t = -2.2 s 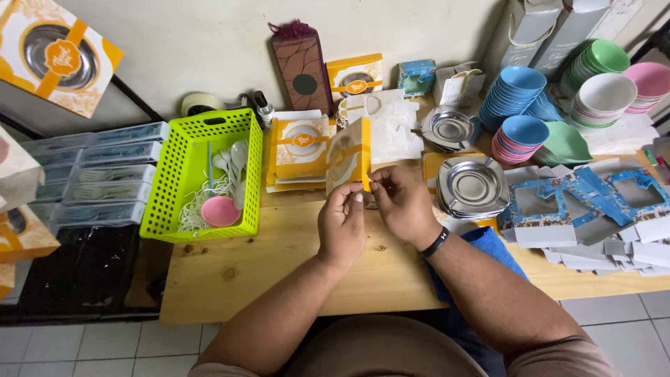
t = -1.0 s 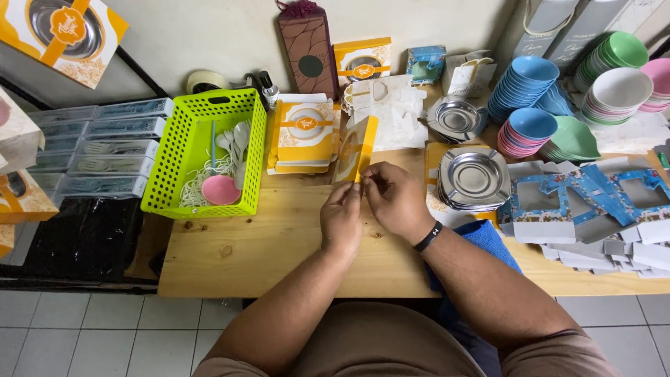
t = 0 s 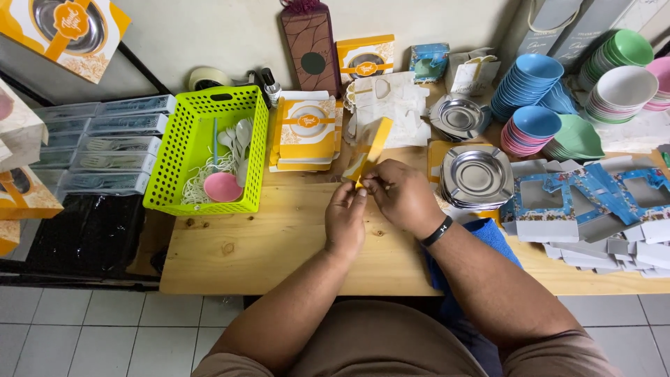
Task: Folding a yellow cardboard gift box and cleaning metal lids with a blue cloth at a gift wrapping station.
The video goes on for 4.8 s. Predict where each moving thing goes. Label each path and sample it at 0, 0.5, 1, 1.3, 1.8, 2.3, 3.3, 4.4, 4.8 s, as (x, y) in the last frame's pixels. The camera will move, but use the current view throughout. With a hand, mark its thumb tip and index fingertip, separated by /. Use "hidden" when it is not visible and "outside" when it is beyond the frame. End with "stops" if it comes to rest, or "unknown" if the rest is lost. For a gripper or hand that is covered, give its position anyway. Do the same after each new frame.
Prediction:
left hand: (366, 190)/(365, 181) (357, 189)/(364, 173) (354, 179)/(356, 181) (355, 180)/(354, 187) (356, 177)/(349, 190) (365, 187)/(356, 188) (370, 195)/(361, 183) (365, 199)/(367, 193) (367, 198)/(365, 191)
right hand: (369, 179)/(369, 175) (369, 181)/(370, 165) (369, 185)/(368, 167) (365, 189)/(363, 166) (367, 190)/(364, 165) (386, 177)/(379, 167) (375, 189)/(368, 182) stops

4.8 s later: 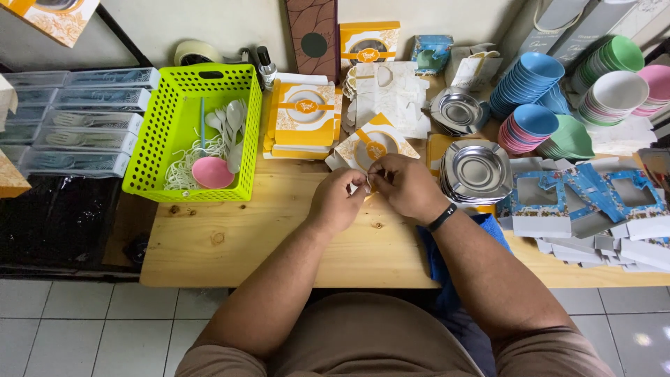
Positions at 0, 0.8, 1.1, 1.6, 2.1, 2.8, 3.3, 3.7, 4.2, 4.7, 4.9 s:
right hand: (373, 177)/(373, 171) (378, 174)/(374, 169) (375, 177)/(374, 171) (376, 183)/(373, 177) (374, 189)/(371, 178) (375, 183)/(371, 179) (376, 185)/(373, 180) (375, 185)/(373, 181) (375, 184)/(376, 183) (377, 189)/(384, 190) (379, 190)/(385, 192)

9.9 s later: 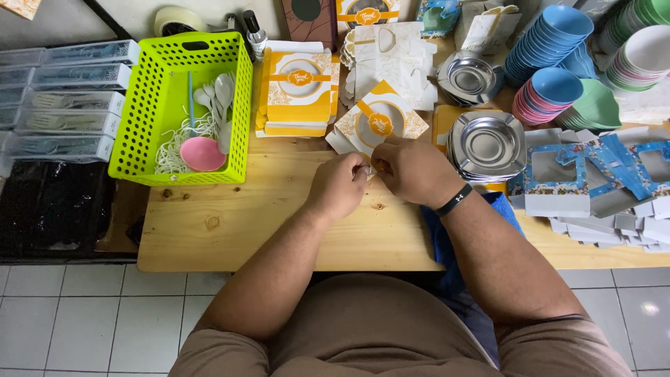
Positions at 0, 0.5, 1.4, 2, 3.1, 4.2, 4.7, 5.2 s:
left hand: (368, 171)/(368, 169) (362, 169)/(366, 170) (372, 177)/(370, 163) (371, 172)/(369, 165) (368, 171)/(364, 163) (367, 171)/(365, 164) (363, 169)/(363, 164) (346, 169)/(333, 145)
right hand: (383, 170)/(382, 166) (377, 171)/(381, 167) (379, 168)/(385, 172) (379, 169)/(387, 173) (380, 171)/(386, 172) (380, 171)/(384, 172) (381, 171)/(384, 172) (389, 151)/(389, 114)

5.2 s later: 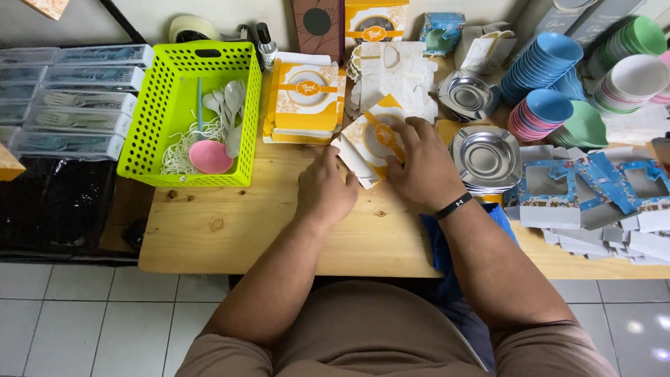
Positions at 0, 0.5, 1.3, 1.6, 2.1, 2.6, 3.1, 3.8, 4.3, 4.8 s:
yellow and white cardboard gift box: (377, 140) (375, 138) (358, 174) (368, 186) (367, 188) (378, 156) (375, 158) (373, 161) (376, 184) (373, 193)
left hand: (350, 176)/(338, 153) (352, 168)/(346, 156) (300, 127)/(332, 127) (347, 158)/(362, 164) (348, 163)/(354, 155) (318, 156)/(325, 126) (328, 145)/(317, 133) (328, 150)/(325, 136) (349, 166)/(364, 174) (346, 165)/(355, 156)
right hand: (392, 160)/(393, 125) (392, 153)/(405, 118) (379, 163)/(370, 149) (391, 167)/(387, 139) (393, 173)/(387, 145) (405, 144)/(406, 124) (401, 146)/(403, 126) (396, 148)/(397, 128) (394, 164)/(392, 140) (389, 170)/(383, 150)

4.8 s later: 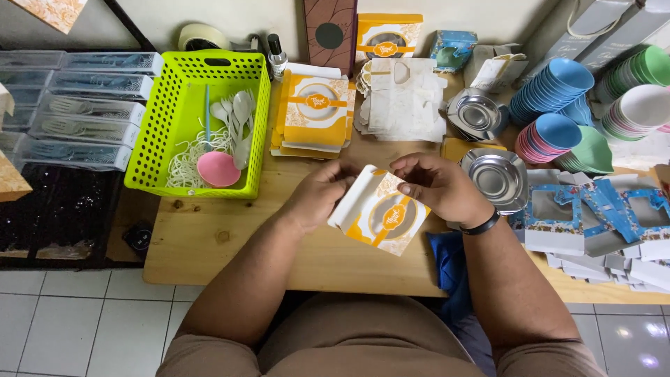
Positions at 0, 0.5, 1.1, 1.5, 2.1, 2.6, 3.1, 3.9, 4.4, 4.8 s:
yellow and white cardboard gift box: (382, 212) (371, 207) (357, 221) (377, 203) (369, 174) (373, 194) (376, 219) (379, 224) stops
thin white string: hidden (348, 197) (364, 179) (358, 177) hidden hidden hidden hidden hidden hidden
left hand: (357, 182)/(366, 173) (353, 195)/(363, 172) (354, 199)/(366, 173) (340, 191)/(357, 162) (366, 193)/(349, 150) (361, 181)/(354, 151) (362, 202)/(360, 172) (363, 193)/(365, 170) (365, 195)/(372, 175) (440, 184)/(453, 162)
right hand: (400, 189)/(394, 169) (394, 193)/(383, 170) (386, 207)/(374, 182) (404, 186)/(396, 165) (404, 169)/(402, 145) (513, 171)/(539, 147) (512, 181)/(526, 169) (531, 171)/(534, 164) (524, 171)/(528, 168) (524, 168)/(531, 163)

